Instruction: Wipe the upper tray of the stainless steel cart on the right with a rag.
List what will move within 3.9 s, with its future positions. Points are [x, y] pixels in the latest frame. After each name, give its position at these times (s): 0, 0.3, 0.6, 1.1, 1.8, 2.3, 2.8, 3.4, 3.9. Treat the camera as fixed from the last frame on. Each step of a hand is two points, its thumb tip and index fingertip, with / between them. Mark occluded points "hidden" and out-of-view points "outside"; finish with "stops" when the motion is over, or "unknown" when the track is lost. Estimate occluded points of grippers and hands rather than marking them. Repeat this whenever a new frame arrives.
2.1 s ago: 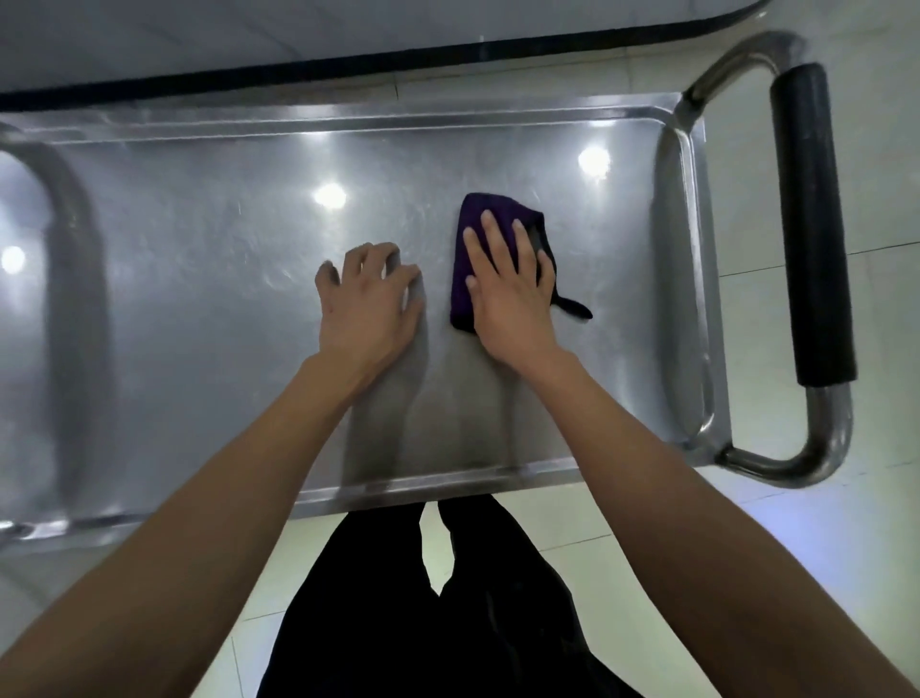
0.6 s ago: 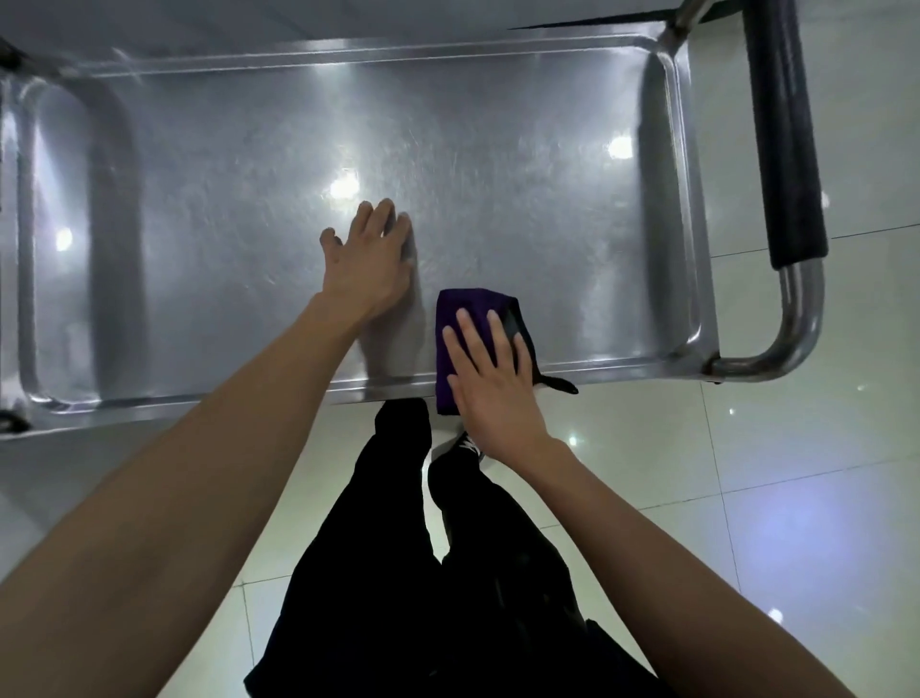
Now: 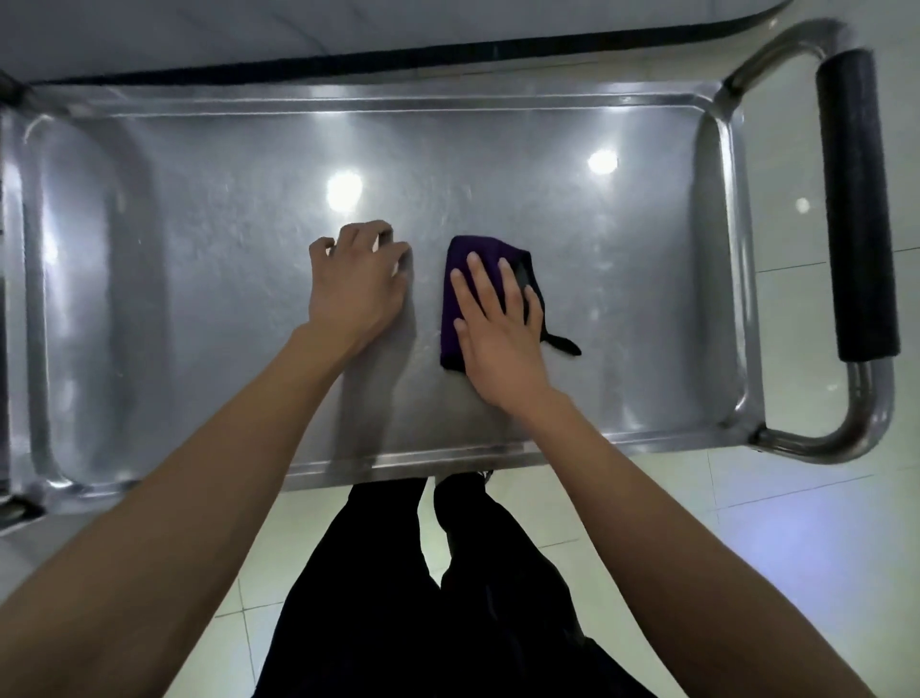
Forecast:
purple rag: [490, 304] [461, 170] [452, 124] [472, 335] [459, 390] [394, 179] [377, 165] [401, 429] [384, 404]
left hand: [396, 265]/[398, 252] [399, 282]/[397, 251] [404, 295]/[399, 249] [385, 343]/[377, 303] [370, 328]/[368, 294] [329, 302]/[327, 269] [310, 311]/[324, 267] [299, 354]/[303, 310] [289, 350]/[280, 310]
right hand: [464, 321]/[466, 270] [438, 183]/[443, 134] [427, 142]/[435, 91] [448, 360]/[449, 308] [435, 413]/[429, 361] [371, 195]/[376, 145] [350, 184]/[359, 131] [374, 456]/[378, 402] [359, 425]/[362, 373]

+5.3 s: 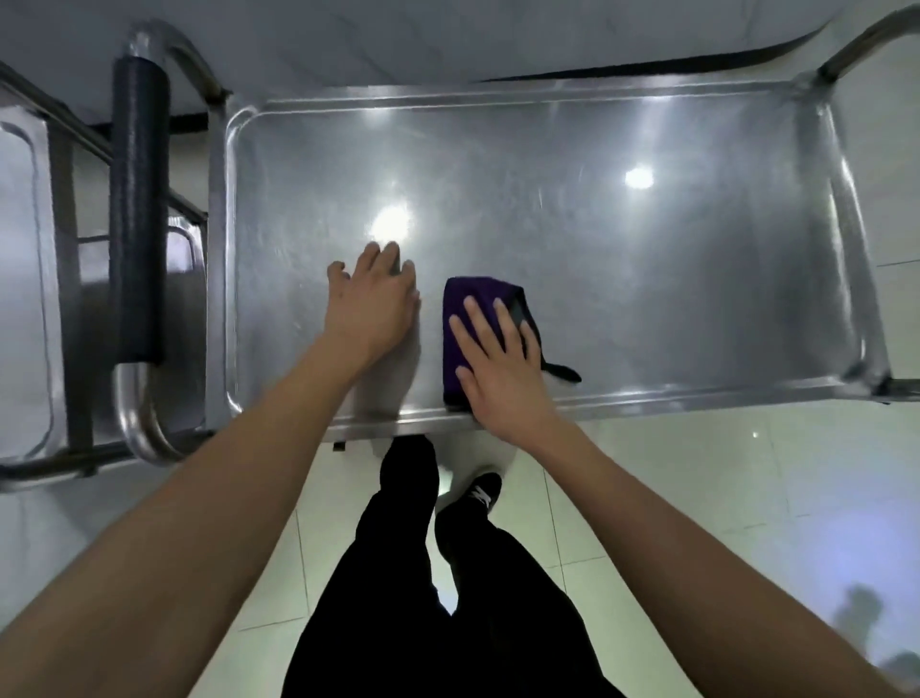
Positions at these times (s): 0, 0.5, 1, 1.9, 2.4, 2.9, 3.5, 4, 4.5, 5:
purple rag: [489, 343] [482, 380] [436, 245] [406, 105] [402, 228] [408, 399] [386, 293] [336, 118] [339, 234] [357, 394]
left hand: [407, 291]/[399, 269] [361, 311]/[375, 282] [358, 261]/[364, 250] [370, 266]/[366, 246] [328, 323]/[330, 312] [321, 394]/[325, 346] [319, 382]/[328, 342] [332, 355]/[334, 344] [308, 374]/[312, 344] [288, 493]/[291, 449]
right hand: [464, 368]/[462, 318] [456, 398]/[451, 351] [414, 260]/[415, 214] [383, 120]/[380, 77] [382, 255]/[377, 210] [385, 434]/[383, 384] [367, 313]/[359, 268] [316, 130]/[305, 89] [320, 259]/[309, 217] [351, 421]/[330, 374]

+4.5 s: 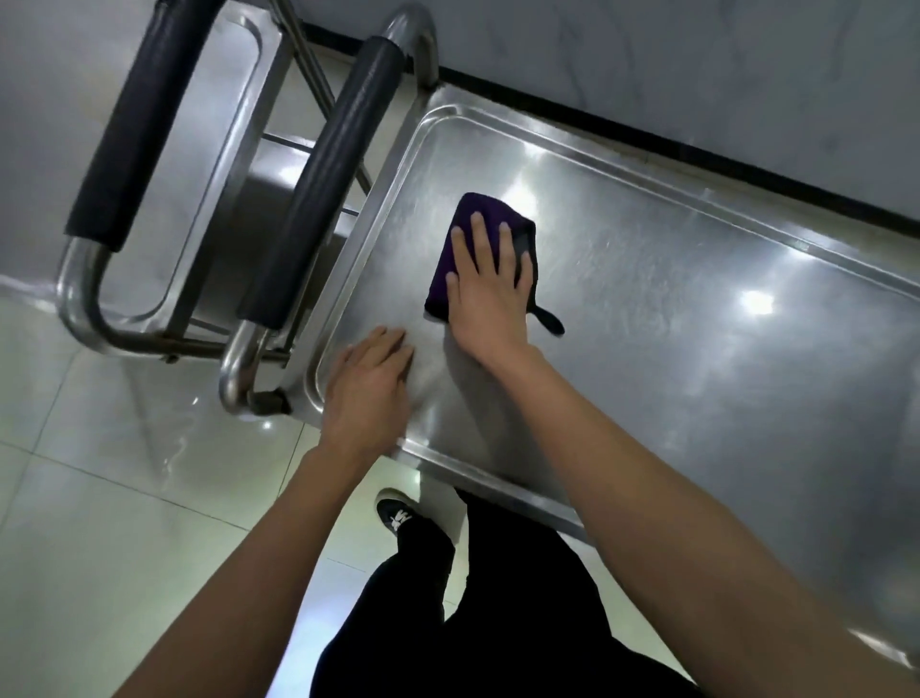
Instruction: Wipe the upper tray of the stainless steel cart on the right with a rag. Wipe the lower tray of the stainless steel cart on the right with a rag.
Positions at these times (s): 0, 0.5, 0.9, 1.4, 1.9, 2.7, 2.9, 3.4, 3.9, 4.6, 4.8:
purple rag: [483, 260] [426, 416] [435, 391] [481, 192] [469, 141] [366, 390] [358, 434] [429, 485] [525, 591] [444, 551] [445, 517]
left hand: [393, 375]/[408, 348] [323, 472]/[343, 433] [355, 421]/[369, 404] [393, 362]/[398, 352] [401, 364]/[404, 338] [295, 496]/[311, 470] [286, 528]/[304, 501] [316, 566]/[323, 564] [404, 637]/[411, 597] [359, 548]/[363, 511] [370, 518]/[373, 485]
right hand: [455, 276]/[464, 231] [407, 437]/[411, 386] [421, 402]/[418, 356] [465, 195]/[465, 156] [451, 151]/[454, 112] [348, 412]/[343, 363] [339, 455]/[340, 406] [414, 518]/[415, 469] [522, 622]/[520, 577] [444, 571]/[447, 533] [445, 534]/[447, 499]

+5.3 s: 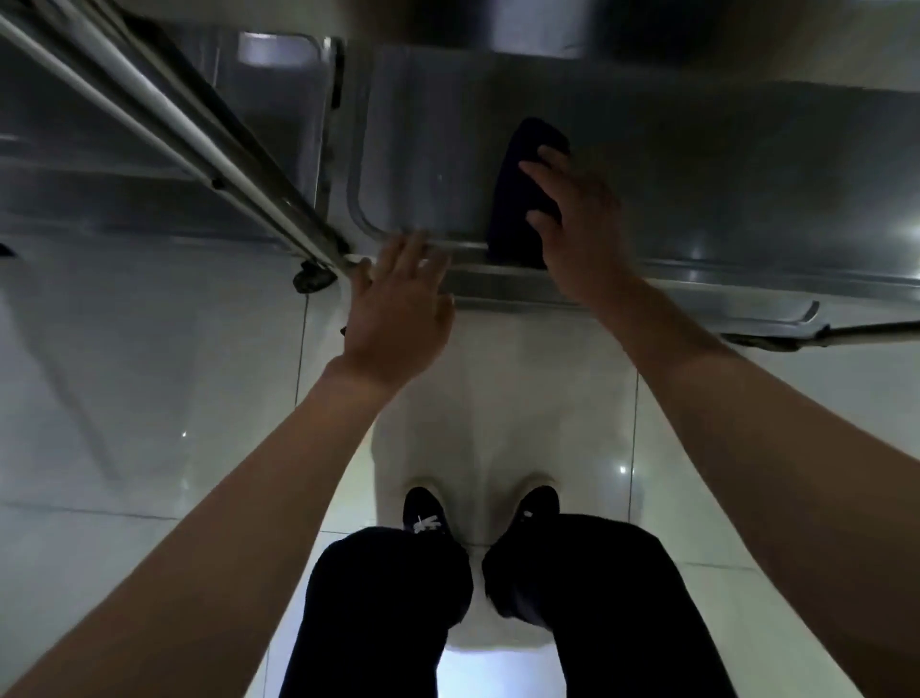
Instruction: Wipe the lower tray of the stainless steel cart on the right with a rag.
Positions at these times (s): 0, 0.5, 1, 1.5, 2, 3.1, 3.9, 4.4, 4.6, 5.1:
purple rag: [529, 194] [523, 202] [520, 200] [485, 185] [395, 158] [638, 186] [761, 195] [616, 158] [549, 138] [417, 118]
left hand: [443, 294]/[445, 251] [428, 279]/[438, 254] [413, 276]/[421, 252] [390, 269]/[396, 249] [383, 287]/[394, 253] [506, 233]/[493, 237] [578, 230]/[570, 234] [457, 212]/[443, 209] [443, 223]/[431, 228] [432, 240]/[420, 231]
right hand: [533, 214]/[526, 167] [506, 203]/[507, 157] [504, 210]/[512, 158] [469, 195]/[469, 145] [379, 172]/[369, 124] [637, 196]/[634, 150] [755, 197]/[759, 159] [603, 159]/[599, 119] [533, 143]/[526, 104] [400, 127]/[385, 87]

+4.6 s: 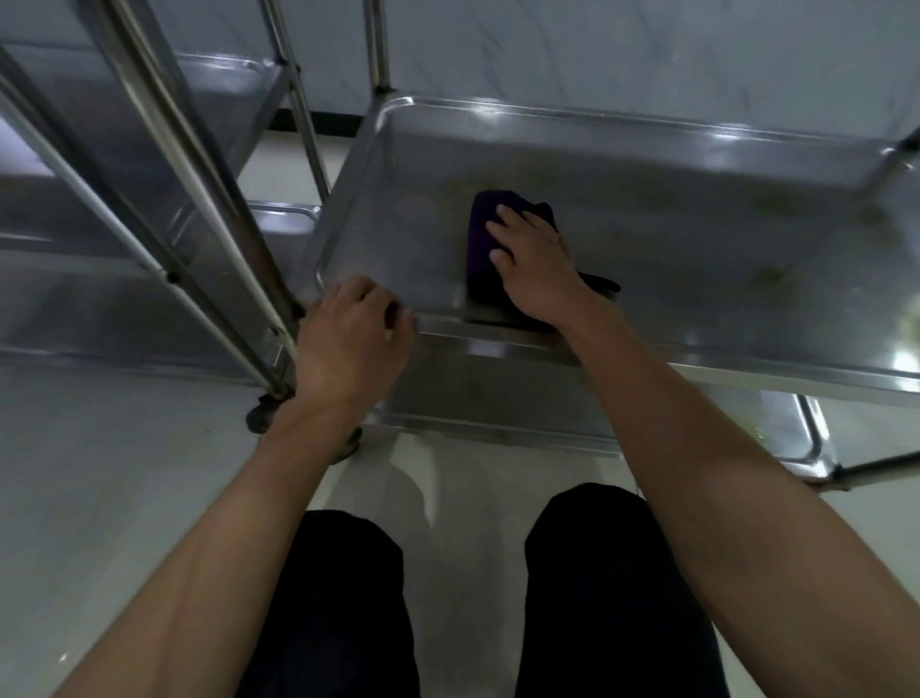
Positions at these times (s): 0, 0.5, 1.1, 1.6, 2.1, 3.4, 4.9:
purple rag: [510, 248] [386, 229] [568, 249] [733, 270] [620, 241] [542, 247] [632, 304]
left hand: [403, 309]/[391, 318] [390, 327]/[380, 322] [501, 316]/[508, 307] [572, 309]/[567, 304] [467, 290]/[458, 291] [410, 317]/[394, 318] [568, 345]/[554, 345]
right hand: [495, 248]/[487, 222] [367, 232]/[358, 205] [561, 251]/[555, 221] [731, 270]/[724, 243] [611, 237]/[604, 211] [532, 250]/[525, 221] [614, 298]/[620, 257]

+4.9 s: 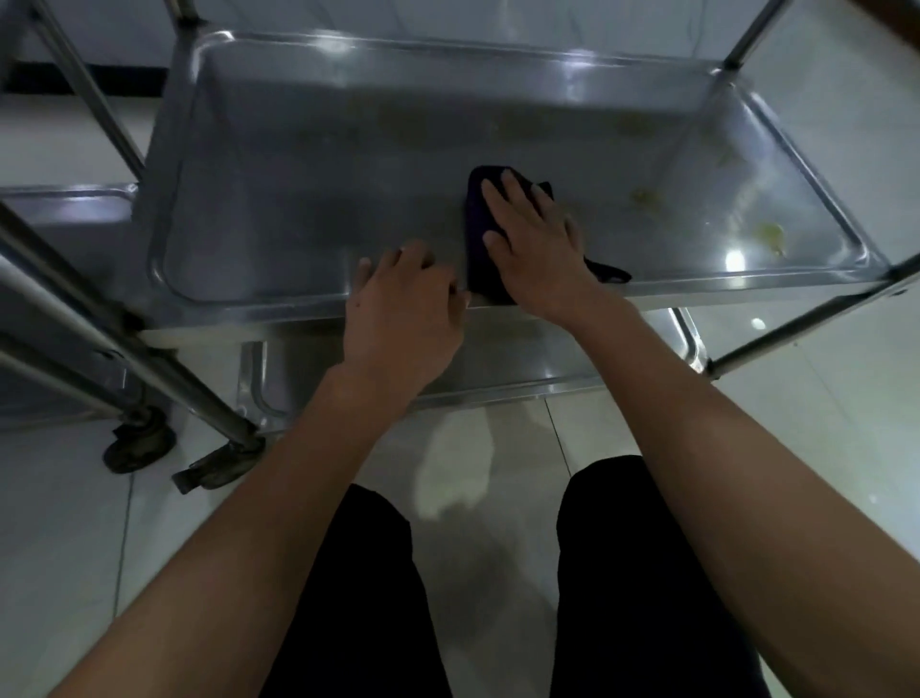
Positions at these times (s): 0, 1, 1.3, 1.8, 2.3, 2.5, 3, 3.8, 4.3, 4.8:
purple rag: [509, 235] [604, 217] [662, 216] [772, 216] [788, 219] [733, 222] [598, 222] [786, 221] [781, 187] [643, 175]
left hand: [454, 286]/[441, 290] [594, 252]/[588, 260] [621, 257]/[599, 250] [670, 258]/[642, 256] [674, 250]/[647, 255] [641, 252]/[643, 243] [565, 273]/[570, 266] [729, 237]/[704, 230] [701, 250]/[695, 240] [573, 228]/[563, 230]
right hand: [490, 231]/[488, 187] [595, 215]/[576, 182] [654, 215]/[635, 183] [775, 217]/[756, 200] [775, 218]/[768, 189] [719, 223]/[708, 191] [581, 228]/[566, 191] [788, 240]/[772, 224] [768, 191]/[762, 165] [630, 175]/[619, 144]

